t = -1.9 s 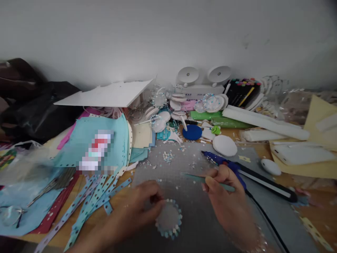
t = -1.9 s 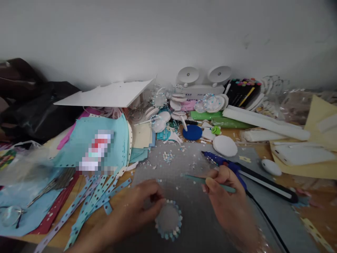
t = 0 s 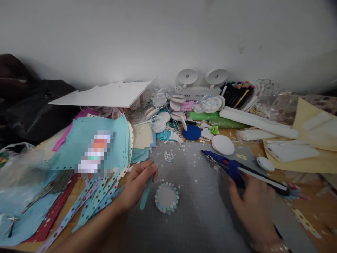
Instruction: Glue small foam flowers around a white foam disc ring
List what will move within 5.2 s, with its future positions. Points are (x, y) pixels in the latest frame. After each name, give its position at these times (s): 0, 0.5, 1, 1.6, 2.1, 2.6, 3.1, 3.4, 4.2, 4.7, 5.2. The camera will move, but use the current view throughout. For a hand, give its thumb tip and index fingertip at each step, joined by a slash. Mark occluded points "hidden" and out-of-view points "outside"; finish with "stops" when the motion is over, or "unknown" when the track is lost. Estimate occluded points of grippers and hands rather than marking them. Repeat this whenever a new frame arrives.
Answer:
teal tweezers: (147, 190) (150, 197) (160, 191) (162, 191) (159, 190) (154, 197) (156, 198) (159, 199) (206, 172) (203, 179) (203, 180)
blue hot glue gun: (230, 167) (235, 151) (212, 173) (210, 171) (224, 168) (250, 179) (248, 177) stops
left hand: (157, 164)/(151, 183) (161, 176)/(151, 196) (165, 189)/(150, 197) (166, 193)/(150, 198) (165, 188)/(148, 199) (158, 175)/(157, 197) (159, 176)/(162, 195) (162, 176)/(148, 196) (174, 220)/(172, 183) (176, 224)/(173, 187) (176, 222)/(174, 187)

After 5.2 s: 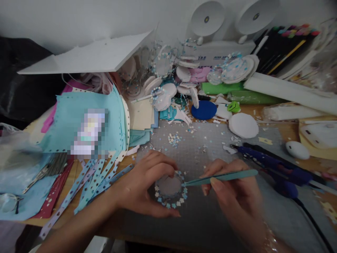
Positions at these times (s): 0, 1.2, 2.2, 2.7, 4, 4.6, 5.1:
white foam disc with flower ring: (171, 188) (171, 190) (168, 190) (136, 160) (176, 185) (180, 194) (180, 194)
teal tweezers: (221, 178) (214, 173) (220, 157) (229, 154) (212, 165) (232, 151) (189, 148)
left hand: (180, 220)/(178, 181) (177, 222)/(179, 182) (175, 223)/(184, 177) (112, 154)/(131, 136) (180, 225)/(193, 179) (134, 148)/(140, 175) (145, 152)/(143, 148)
right hand: (213, 177)/(218, 184) (209, 174)/(214, 178) (224, 154)/(224, 155) (216, 149)/(225, 150) (199, 161)/(201, 161) (214, 147)/(218, 149) (186, 147)/(183, 151)

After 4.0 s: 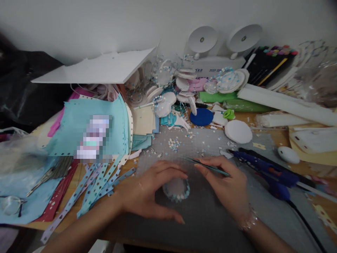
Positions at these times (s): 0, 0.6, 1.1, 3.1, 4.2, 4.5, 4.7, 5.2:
white foam disc with flower ring: (176, 187) (181, 195) stops
teal tweezers: (210, 167) (227, 154) (188, 152) (206, 154) (212, 160) (212, 164) (208, 173) (209, 177)
small blue foam flower: hidden hidden hidden hidden (161, 158) (163, 159) (170, 167) (176, 175)
left hand: (181, 224)/(192, 180) (139, 151)/(143, 176) (149, 155)/(147, 151) (164, 163)/(165, 155) (158, 157)/(159, 166) (160, 159)/(162, 166) (166, 168)/(169, 174) (172, 177)/(175, 181)
right hand: (198, 164)/(200, 164) (211, 151)/(215, 153) (185, 151)/(183, 155) (197, 154)/(203, 155) (205, 159)/(211, 159) (205, 162)/(211, 163) (201, 174)/(207, 173) (199, 177)/(207, 178)

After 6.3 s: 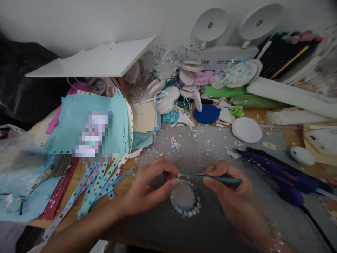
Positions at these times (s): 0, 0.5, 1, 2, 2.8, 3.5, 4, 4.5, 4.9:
teal tweezers: (212, 179) (211, 181) (207, 178) (163, 189) (163, 199) (169, 196) (169, 196) (170, 196) (165, 200)
blue hot glue gun: (282, 174) (282, 174) (282, 174) (282, 174) (245, 156) (233, 169) (234, 169) (234, 171) (274, 160)
small blue foam flower: (179, 175) (186, 185) (184, 158) (165, 155) (173, 163) (180, 176) (180, 176) (180, 176) (173, 165)
left hand: (175, 180)/(178, 180) (171, 174)/(175, 175) (161, 161)/(169, 165) (168, 171)/(164, 183) (174, 180)/(156, 192) (172, 194)/(161, 198) (172, 195)/(162, 197) (172, 194)/(161, 198) (172, 184)/(160, 199)
right hand: (206, 179)/(213, 179) (210, 178)/(215, 178) (214, 190)/(211, 197) (273, 191)/(287, 184) (230, 163)/(238, 171) (219, 175)/(224, 188) (220, 175)/(225, 190) (218, 172)/(223, 180) (262, 165)/(268, 165)

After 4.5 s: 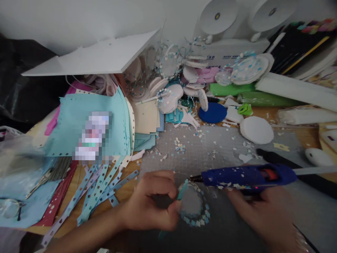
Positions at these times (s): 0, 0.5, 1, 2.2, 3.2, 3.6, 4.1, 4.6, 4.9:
white foam disc with flower ring: (193, 204) (193, 204) (193, 204) (194, 205) (188, 198) (190, 198) (189, 197) (189, 188) (176, 159)
teal tweezers: (176, 205) (170, 209) (169, 202) (239, 180) (242, 189) (232, 182) (230, 179) (249, 165) (255, 170)
blue hot glue gun: (247, 178) (291, 163) (292, 169) stops
small blue foam flower: (186, 182) (178, 169) (172, 160) (204, 194) (202, 197) (202, 198) (202, 194) hidden hidden
left hand: (178, 202)/(167, 207) (178, 191)/(165, 208) (173, 178)/(170, 197) (184, 195)/(183, 204) (180, 189)/(174, 203) (181, 188)/(175, 203) (180, 189)/(174, 203) (188, 190)/(185, 196) (167, 162)/(175, 163)
right hand: (229, 178)/(234, 186) (275, 169)/(282, 169) (295, 211)/(311, 224) (233, 175)/(233, 183) (236, 185)/(233, 189) (230, 178)/(227, 179) (231, 171)/(227, 176) (245, 162)/(242, 161) (255, 158)/(252, 165)

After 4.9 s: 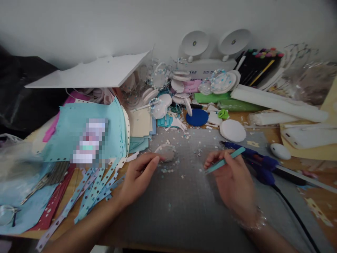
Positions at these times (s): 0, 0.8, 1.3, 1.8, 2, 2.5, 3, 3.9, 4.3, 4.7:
white foam disc with flower ring: (166, 156) (179, 166) (178, 172) (177, 164) (178, 162) (178, 165) (178, 164) (178, 164) (187, 155) (212, 149)
teal tweezers: (225, 160) (204, 164) (200, 167) (204, 164) (206, 164) (206, 166) (203, 164) (203, 164) (214, 159) (227, 152)
left hand: (158, 159)/(165, 160) (152, 159)/(161, 165) (168, 170)/(168, 174) (164, 163)/(165, 173) (160, 158)/(163, 177) (168, 171)/(167, 178) (167, 173)/(171, 176) (168, 176)/(170, 177) (162, 166)/(165, 166) (141, 142)/(140, 143)
right hand: (224, 151)/(223, 157) (193, 166)/(193, 166) (190, 172)/(191, 172) (193, 170)/(195, 170) (194, 169)/(196, 169) (191, 170)/(195, 170) (194, 170)/(196, 169) (194, 170)/(196, 169) (204, 163)/(206, 163) (222, 156)/(221, 161)

